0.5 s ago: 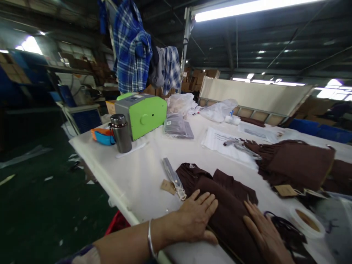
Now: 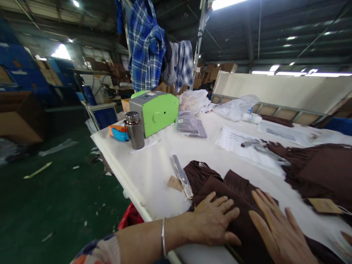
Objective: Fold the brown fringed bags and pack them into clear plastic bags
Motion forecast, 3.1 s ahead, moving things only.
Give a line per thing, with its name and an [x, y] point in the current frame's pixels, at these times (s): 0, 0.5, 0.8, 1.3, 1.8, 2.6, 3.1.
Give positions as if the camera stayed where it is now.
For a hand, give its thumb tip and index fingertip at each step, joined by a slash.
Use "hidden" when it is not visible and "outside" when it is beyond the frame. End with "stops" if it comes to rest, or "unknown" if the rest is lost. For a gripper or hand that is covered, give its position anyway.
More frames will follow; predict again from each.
brown fringed bag with tag: [237, 216] [231, 210] [239, 212] [249, 225] [258, 231] [255, 232] [268, 241]
left hand: [247, 246]/[241, 210] [176, 178]/[179, 179] [170, 179]/[174, 181] [160, 212]/[171, 207] [170, 198]/[178, 195] unknown
right hand: [257, 227]/[243, 210] [226, 221]/[220, 203] [208, 219]/[207, 197] [220, 214]/[218, 197] [209, 221]/[197, 208] [211, 191]/[205, 194] [214, 194]/[207, 195]

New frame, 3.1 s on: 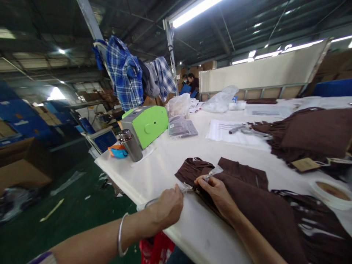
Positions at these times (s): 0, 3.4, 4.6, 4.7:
brown fringed bag with tag: [250, 205] [230, 187] [218, 178] [219, 177]
left hand: [179, 201]/[181, 199] [196, 157]/[196, 156] [193, 153]/[191, 156] [192, 161]/[190, 160]
right hand: [199, 179]/[197, 182] [209, 207]/[206, 189] [208, 153]/[208, 154] [203, 153]/[204, 152]

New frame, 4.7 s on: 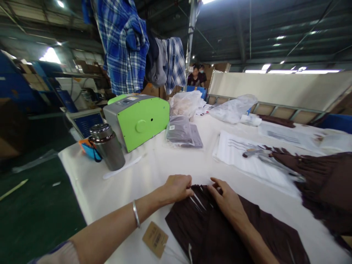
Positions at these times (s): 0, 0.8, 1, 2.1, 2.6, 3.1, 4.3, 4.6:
brown fringed bag with tag: [231, 236] outside outside outside outside outside outside outside
left hand: [193, 192]/[189, 188] outside outside outside outside outside [208, 225]/[215, 213] [212, 230]/[217, 212]
right hand: [209, 184]/[210, 179] [246, 205]/[234, 201] [259, 221]/[245, 215] unknown

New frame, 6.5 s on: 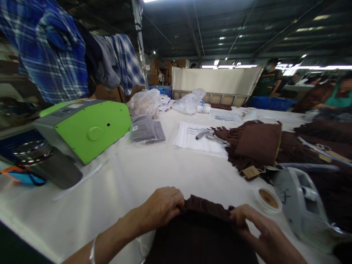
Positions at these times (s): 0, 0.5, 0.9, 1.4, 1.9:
brown fringed bag with tag: [201, 236] [199, 248] [204, 241] [204, 245] [202, 246]
left hand: [181, 208]/[182, 210] [167, 222]/[184, 209] [171, 205]/[185, 205] [163, 211]/[169, 215] [192, 259]/[196, 216]
right hand: [237, 221]/[240, 227] outside/[244, 263] [246, 229]/[230, 212] [262, 252]/[244, 242] [211, 244]/[205, 212]

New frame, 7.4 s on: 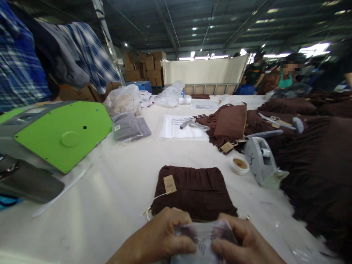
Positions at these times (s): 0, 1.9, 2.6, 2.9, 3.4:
small plastic-wrapped gray packet: [202, 242] [180, 176] hidden hidden hidden
left hand: [195, 247]/[192, 237] [171, 152]/[174, 146] [166, 154]/[169, 153] [172, 153]/[175, 153] [179, 139]/[176, 150]
right hand: [210, 246]/[218, 250] [224, 152]/[224, 150] [190, 132]/[190, 135] [185, 131]/[188, 131] [186, 132]/[189, 132]

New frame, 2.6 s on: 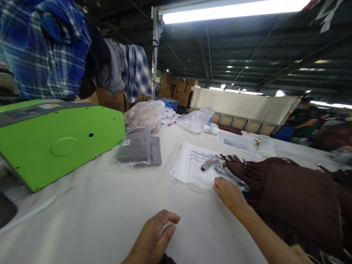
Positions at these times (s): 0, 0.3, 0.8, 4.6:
clear plastic bag with printed text: [197, 169] [198, 172] [200, 188] hidden
left hand: [173, 226]/[179, 224] [185, 233]/[190, 231] [201, 199]/[192, 217] unknown

